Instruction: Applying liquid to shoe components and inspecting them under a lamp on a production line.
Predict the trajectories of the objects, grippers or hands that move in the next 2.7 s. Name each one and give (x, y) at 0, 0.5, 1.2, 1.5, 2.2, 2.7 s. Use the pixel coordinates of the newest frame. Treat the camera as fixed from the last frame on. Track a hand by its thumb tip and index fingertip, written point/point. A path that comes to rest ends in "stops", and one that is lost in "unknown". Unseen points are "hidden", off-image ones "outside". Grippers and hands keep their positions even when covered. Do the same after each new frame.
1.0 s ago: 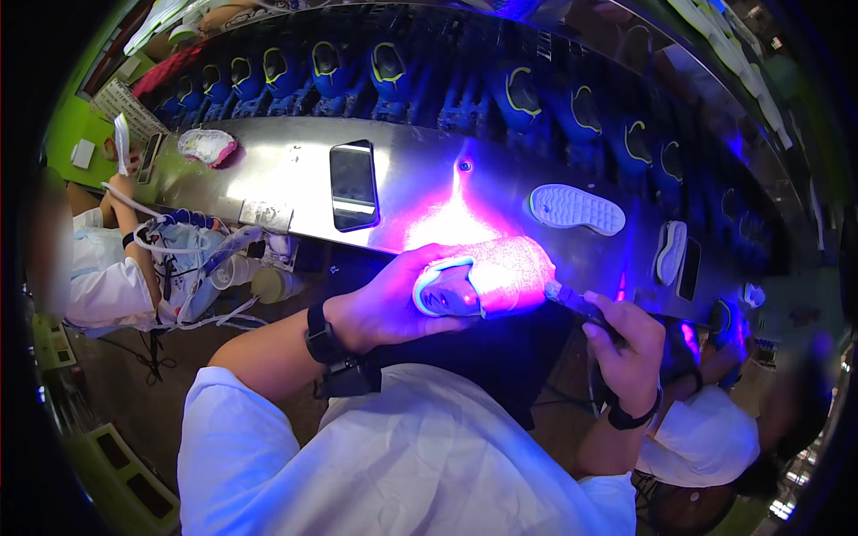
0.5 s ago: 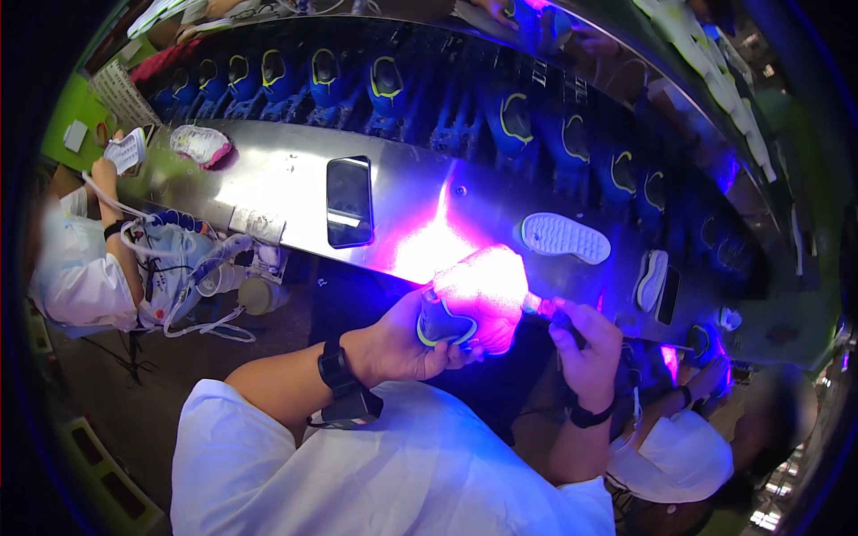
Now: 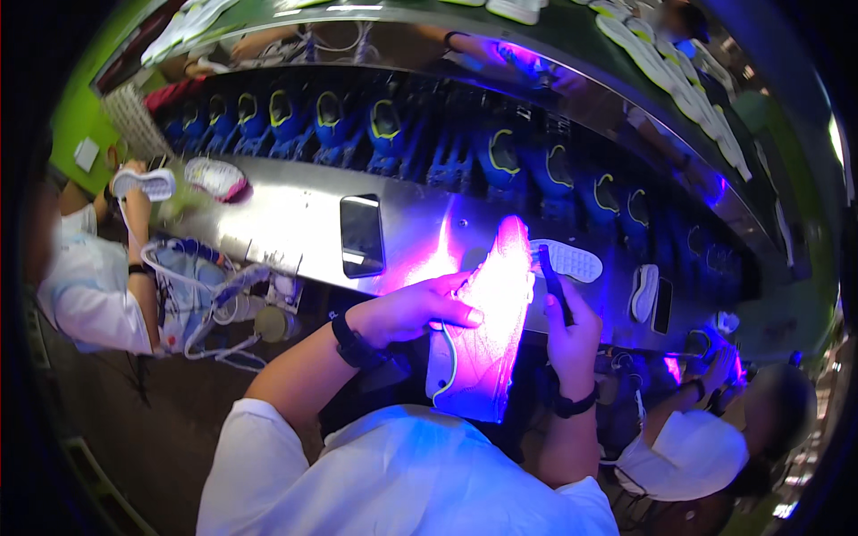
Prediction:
blue shoe upper with yellow-green collar: (485, 322) (463, 187) (435, 131) stops
blue shoe upper with yellow-green collar: (558, 172) (558, 172) (558, 172) (564, 181) (536, 227) (465, 323)
dark-handled applicator brush: (552, 281) (559, 324) (592, 292) (603, 302) (606, 310) (526, 314)
left hand: (474, 318)/(493, 283) (484, 177)/(464, 150) (534, 122)/(528, 109) (574, 135)/(562, 130) (557, 243)/(541, 206) (476, 371)/(482, 324)
right hand: (540, 309)/(550, 287) (552, 347)/(556, 325) (585, 311)/(587, 299) (595, 319)/(597, 306) (599, 326)/(605, 305) (530, 329)/(533, 309)

